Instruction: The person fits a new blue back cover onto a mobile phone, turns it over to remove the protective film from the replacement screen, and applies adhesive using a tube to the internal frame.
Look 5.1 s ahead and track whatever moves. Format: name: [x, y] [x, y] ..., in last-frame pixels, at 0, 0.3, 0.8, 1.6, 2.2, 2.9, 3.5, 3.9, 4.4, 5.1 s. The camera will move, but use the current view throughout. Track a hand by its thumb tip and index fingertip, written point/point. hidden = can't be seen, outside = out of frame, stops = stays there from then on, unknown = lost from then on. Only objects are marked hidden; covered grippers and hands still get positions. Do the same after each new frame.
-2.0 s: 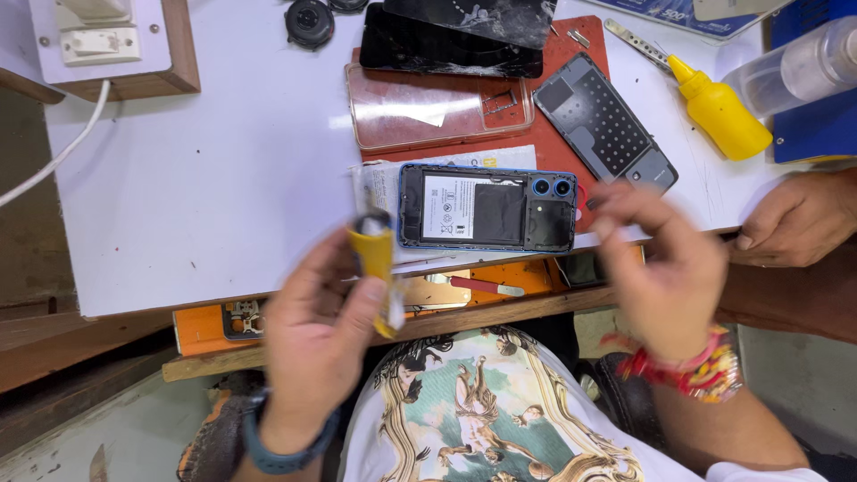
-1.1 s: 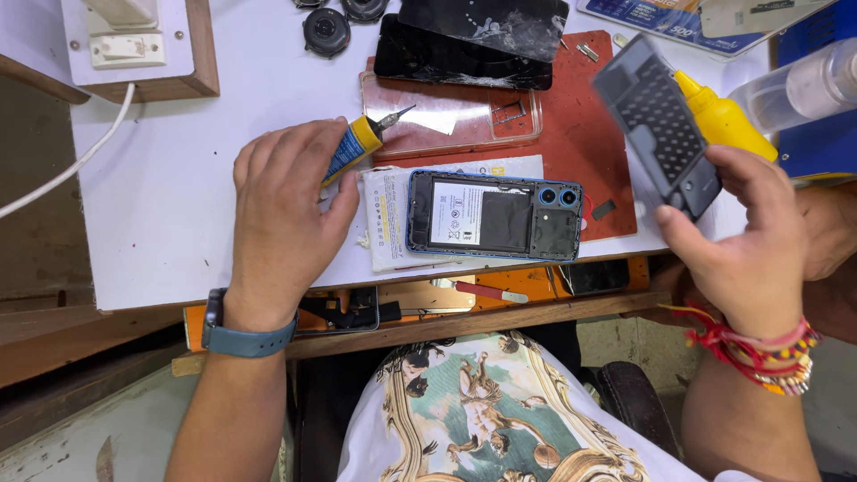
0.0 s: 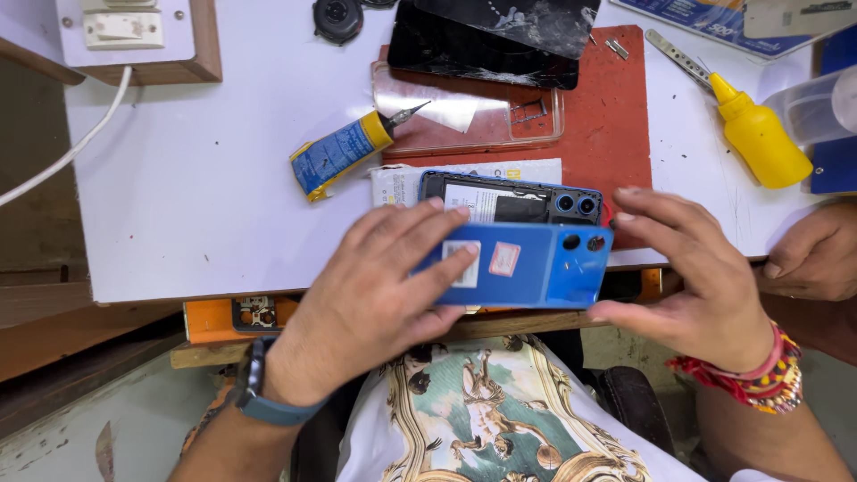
blue phone back cover: [516, 265] [501, 231] [502, 221] [503, 219] [503, 219] [504, 218] [502, 218] [500, 217] [502, 219] [511, 254]
blue phone body: [510, 204] [510, 204] [510, 204] [510, 204] [510, 204] [510, 204] [510, 204] [510, 204] [501, 219] [513, 245]
left hand: [455, 314]/[469, 252] [450, 281]/[467, 219] [455, 272]/[468, 209] [459, 270]/[470, 209] [460, 270]/[468, 211] [456, 269]/[470, 209] [465, 298]/[463, 220] [468, 295]/[461, 219] [467, 262]/[461, 217] [465, 242]/[446, 190]
right hand: [594, 312]/[625, 216] [569, 298]/[586, 206] [570, 282]/[584, 207] [571, 277]/[587, 196] [575, 259]/[587, 197] [571, 236]/[589, 195] [570, 234]/[588, 196] [567, 233]/[558, 192] [546, 246]/[554, 185] [559, 275]/[554, 248]

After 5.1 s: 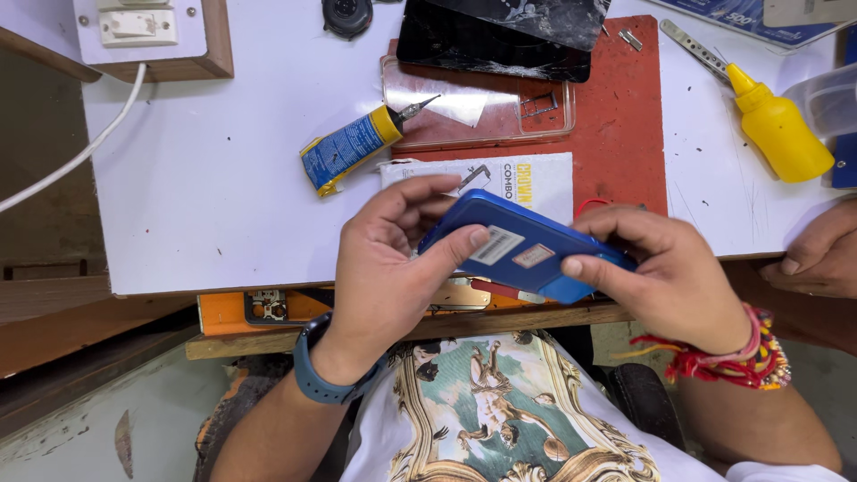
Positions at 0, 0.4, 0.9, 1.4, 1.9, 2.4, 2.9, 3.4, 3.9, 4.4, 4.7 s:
blue phone back cover: [525, 248] [522, 256] [538, 273] [555, 201] [589, 206] [586, 207] [571, 168] [604, 183] [553, 179] [539, 197] [528, 222]
blue phone body: [528, 238] [519, 243] [538, 258] [575, 183] [589, 198] [587, 200] [571, 151] [599, 167] [551, 170] [538, 182] [529, 206]
left hand: [480, 234]/[461, 183] [498, 260]/[498, 211] [520, 277]/[526, 224] [523, 224]/[528, 162] [536, 230]/[546, 188] [534, 233]/[542, 191] [518, 214]/[525, 180] [511, 245]/[511, 207] [495, 226]/[492, 194] [484, 225]/[476, 196] [468, 235]/[470, 214]
right hand: [573, 270]/[568, 243] [555, 282]/[545, 256] [572, 277]/[563, 253] [582, 194]/[593, 176] [613, 210]/[629, 177] [592, 212]/[624, 160] [650, 140]/[668, 114] [695, 149]/[696, 106] [525, 204]/[655, 79] [614, 137]/[671, 97] [609, 212]/[623, 124]

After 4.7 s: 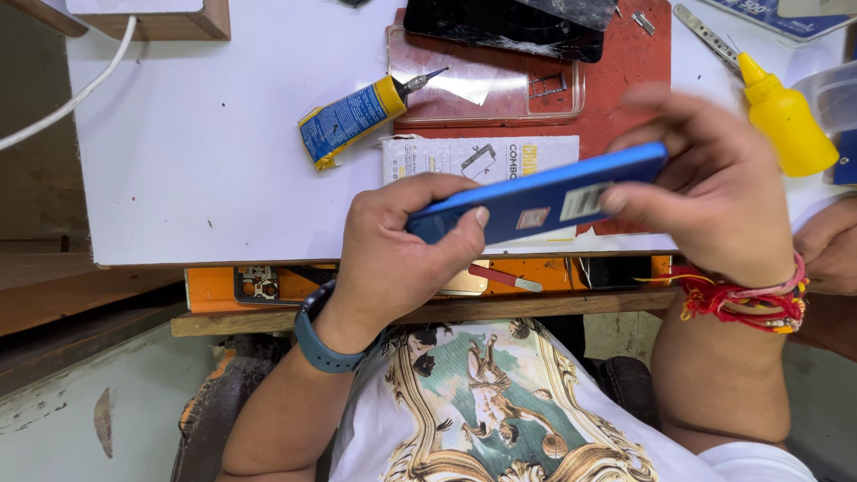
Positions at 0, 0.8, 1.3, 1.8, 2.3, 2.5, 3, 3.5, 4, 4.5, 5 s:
blue phone body: [538, 191] [484, 188] [533, 178] [568, 161] [525, 206] stops
replacement screen with pink backing: hidden [457, 200] [501, 193] [524, 188] [508, 182] [503, 185] [515, 187] [558, 181] [447, 176] [382, 169] [383, 169]
left hand: [478, 218]/[480, 197] [459, 216]/[464, 194] [494, 197]/[513, 162] [504, 192]/[539, 140] [532, 246]/[541, 161] [531, 239]/[538, 160] [540, 243]/[556, 141] [558, 246]/[583, 116] [469, 267]/[414, 98] [419, 267]/[346, 96] [417, 272]/[343, 97]
right hand: [619, 199]/[635, 111] [485, 316]/[469, 309] [555, 290]/[557, 279] [613, 231]/[631, 197] [598, 196]/[605, 162] [598, 196]/[606, 161] [620, 182]/[623, 148] [672, 165]/[668, 144] [639, 172]/[645, 147] [499, 209]/[504, 183] [453, 216]/[460, 179]

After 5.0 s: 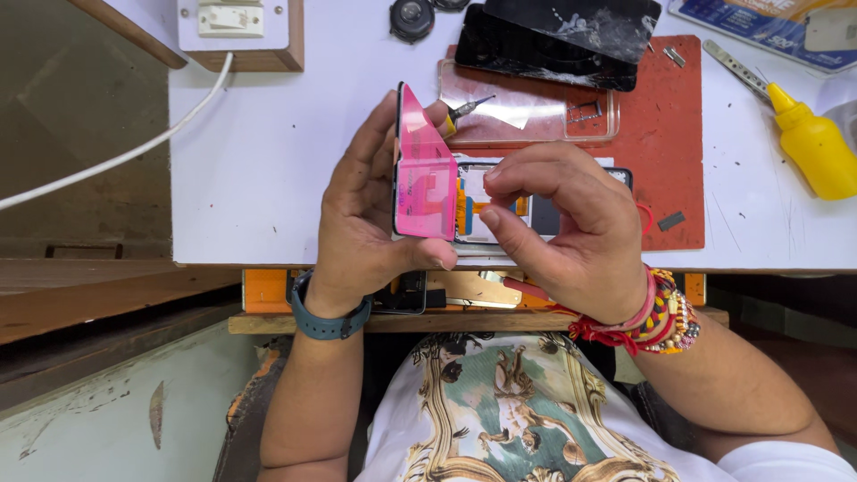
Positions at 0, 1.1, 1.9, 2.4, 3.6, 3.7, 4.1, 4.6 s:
clear protective film: [424, 174] [419, 182] [421, 185] [424, 186] [582, 127] [606, 111] [652, 78] [614, 66]
left hand: [451, 270]/[393, 110] [447, 277]/[395, 127] [449, 277]/[399, 131] stops
right hand: [487, 220]/[496, 184] [542, 182]/[533, 192] [481, 211]/[482, 170] [481, 212]/[484, 167] [702, 181]/[809, 67] [742, 153]/[827, 69] [757, 121]/[773, 92] [497, 228]/[498, 209]

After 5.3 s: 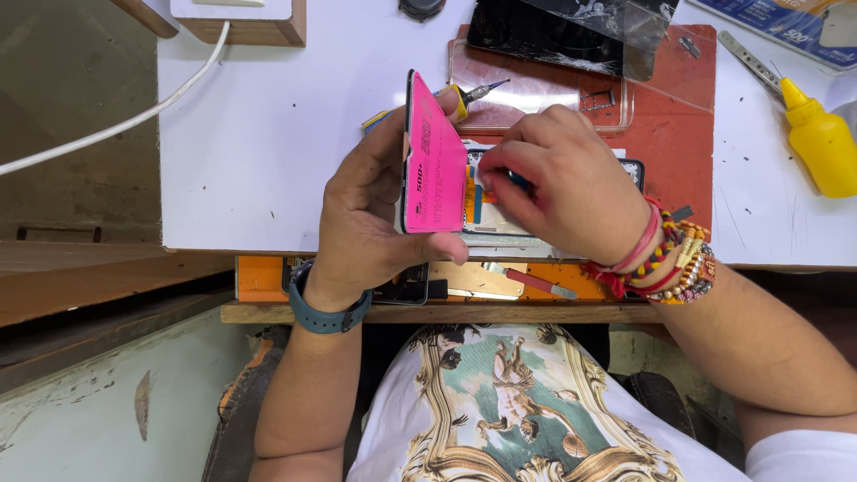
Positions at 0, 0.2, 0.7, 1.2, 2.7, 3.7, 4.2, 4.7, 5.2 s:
right hand: [491, 190]/[490, 169] [478, 187]/[477, 167] [484, 185]/[478, 163] [484, 181]/[480, 167] [489, 203]/[476, 189] [477, 200]/[491, 183] [488, 208]/[481, 181] [482, 204]/[487, 186] [480, 194]/[491, 180]

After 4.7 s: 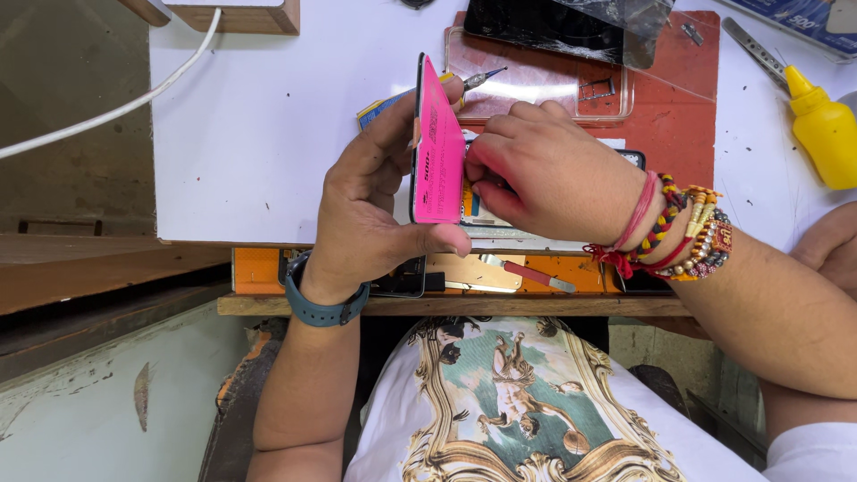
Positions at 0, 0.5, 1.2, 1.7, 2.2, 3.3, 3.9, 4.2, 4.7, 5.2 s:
small blue tape strip: [475, 202] [477, 206] hidden hidden [535, 342] stops
right hand: [482, 198]/[487, 180] [479, 188]/[491, 174] [476, 191]/[495, 175] [513, 321]/[516, 309] [489, 182]/[496, 158] [486, 178]/[493, 161] [486, 176]/[497, 168] [481, 174]/[497, 168] [477, 170]/[490, 152] [575, 169]/[566, 168]

